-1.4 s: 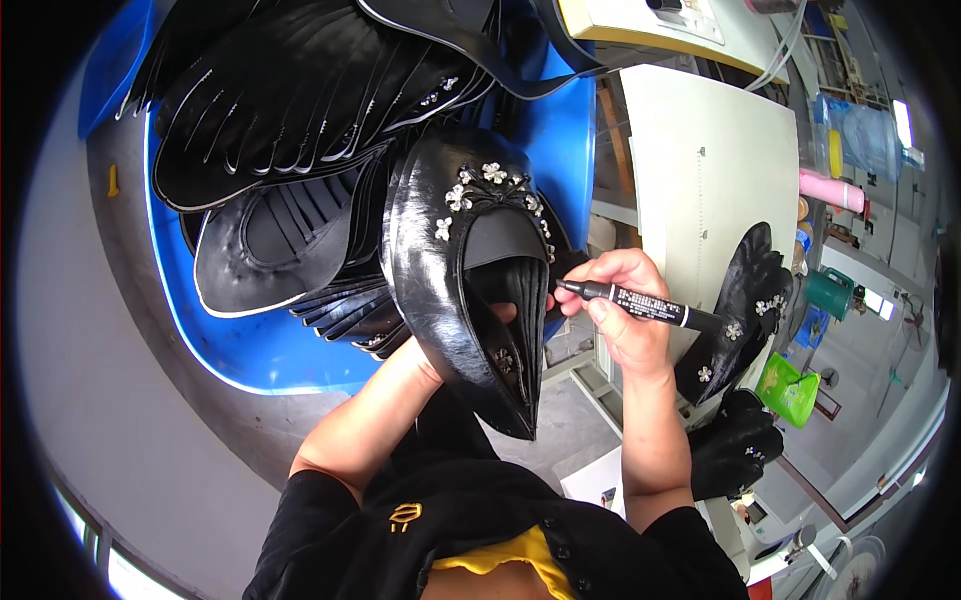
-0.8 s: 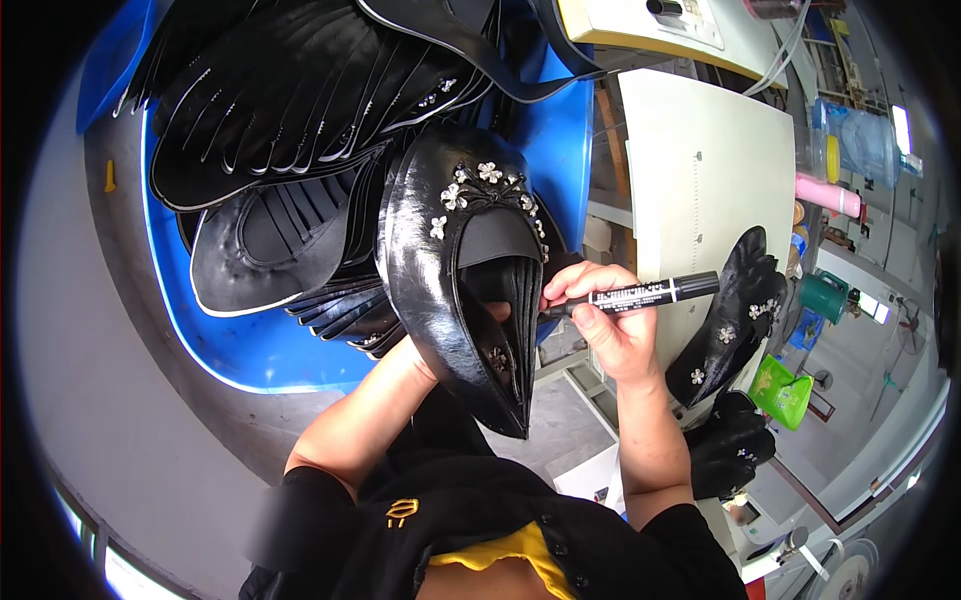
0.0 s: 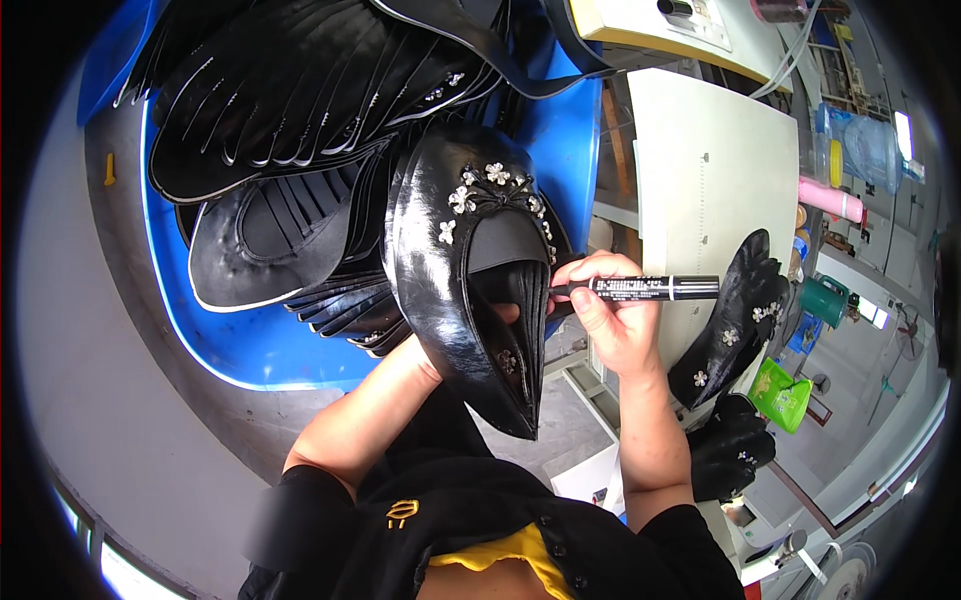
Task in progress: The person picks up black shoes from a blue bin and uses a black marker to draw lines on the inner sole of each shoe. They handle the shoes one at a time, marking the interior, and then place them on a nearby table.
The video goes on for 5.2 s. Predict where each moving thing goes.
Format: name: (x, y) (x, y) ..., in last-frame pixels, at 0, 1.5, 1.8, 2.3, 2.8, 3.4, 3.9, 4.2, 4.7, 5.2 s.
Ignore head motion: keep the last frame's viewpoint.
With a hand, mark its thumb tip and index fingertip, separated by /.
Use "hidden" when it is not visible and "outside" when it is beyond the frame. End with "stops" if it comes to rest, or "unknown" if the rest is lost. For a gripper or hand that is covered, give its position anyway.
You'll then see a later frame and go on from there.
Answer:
stack of black shoe uppers with silver flowers: (470, 277) (478, 281) (476, 281) (468, 280) (464, 278) (461, 279) (463, 277) (459, 279) (456, 272) (490, 285)
black marker pen: (634, 288) (629, 283) (630, 282) (623, 302) (621, 299) (615, 300) (621, 294) (620, 308) (595, 352) (607, 334)
left hand: (521, 312)/(537, 274) (530, 316)/(532, 258) (524, 311)/(532, 257) (516, 302)/(524, 253) (507, 296)/(519, 266) (509, 299)/(518, 273) (514, 299)/(523, 269) (508, 292)/(522, 276) (496, 293)/(513, 293) (484, 316)/(505, 312)
right hand: (573, 295)/(574, 281) (565, 292)/(566, 276) (565, 296)/(570, 277) (553, 309)/(561, 287) (560, 294)/(568, 274) (547, 304)/(554, 284) (557, 290)/(564, 272) (558, 311)/(564, 291) (549, 320)/(592, 272) (566, 304)/(611, 265)

